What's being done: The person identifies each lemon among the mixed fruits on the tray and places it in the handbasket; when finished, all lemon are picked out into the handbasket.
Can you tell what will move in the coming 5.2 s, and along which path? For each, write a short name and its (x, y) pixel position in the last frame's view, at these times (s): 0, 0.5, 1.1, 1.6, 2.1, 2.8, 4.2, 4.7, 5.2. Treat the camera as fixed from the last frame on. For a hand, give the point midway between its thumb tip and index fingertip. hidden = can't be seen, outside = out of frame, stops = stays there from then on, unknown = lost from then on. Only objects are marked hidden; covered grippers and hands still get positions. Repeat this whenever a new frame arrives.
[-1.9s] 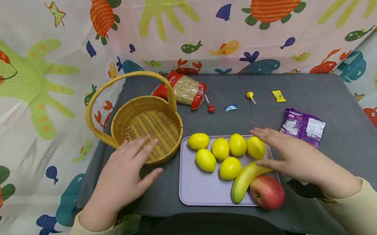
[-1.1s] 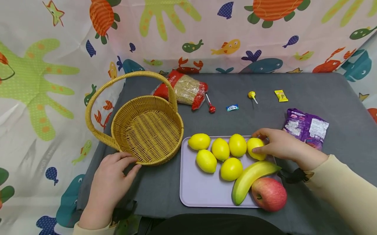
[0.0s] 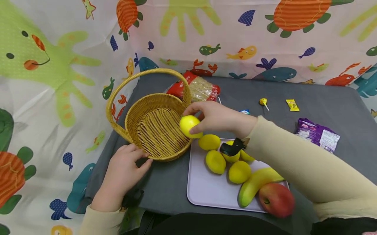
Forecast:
yellow lemon: (191, 127) (159, 140) (154, 147) (151, 139) stops
yellow lemon: (247, 154) (247, 154) (247, 154) (247, 154) (247, 154) (249, 151) (169, 140) (165, 148) (165, 149)
right hand: (189, 125) (156, 139) (152, 144) (174, 126) (246, 134) (244, 145) (168, 137) (164, 145) (162, 143)

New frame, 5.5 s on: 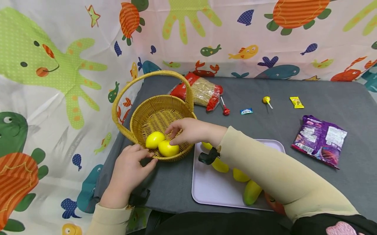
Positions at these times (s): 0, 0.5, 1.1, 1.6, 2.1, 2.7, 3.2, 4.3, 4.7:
yellow lemon: (234, 152) (234, 152) (235, 150) (233, 152) (227, 134) (181, 130) (178, 139) (174, 146) (174, 146)
right hand: (170, 138) (208, 118) (233, 144) (229, 148) (224, 131) (179, 128) (175, 138) (193, 132) (227, 143)

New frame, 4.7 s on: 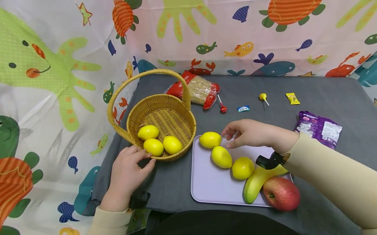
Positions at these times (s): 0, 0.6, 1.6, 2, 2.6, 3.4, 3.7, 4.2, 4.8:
yellow lemon: (243, 168) (242, 168) (200, 136) (180, 128) (176, 135) (174, 145) (171, 119) stops
right hand: (224, 141) (238, 166) (200, 135) (180, 128) (176, 134) (170, 138) (184, 128) (221, 141) (218, 158)

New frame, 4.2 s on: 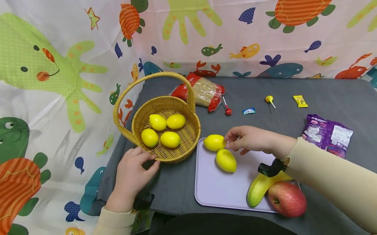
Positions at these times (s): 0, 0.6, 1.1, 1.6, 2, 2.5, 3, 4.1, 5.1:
yellow lemon: (226, 161) (224, 165) (217, 169) (189, 134) (175, 129) (174, 136) (170, 137) stops
right hand: (226, 144) (222, 161) (215, 165) (189, 131) (174, 126) (173, 132) (171, 134) (212, 136) (206, 142)

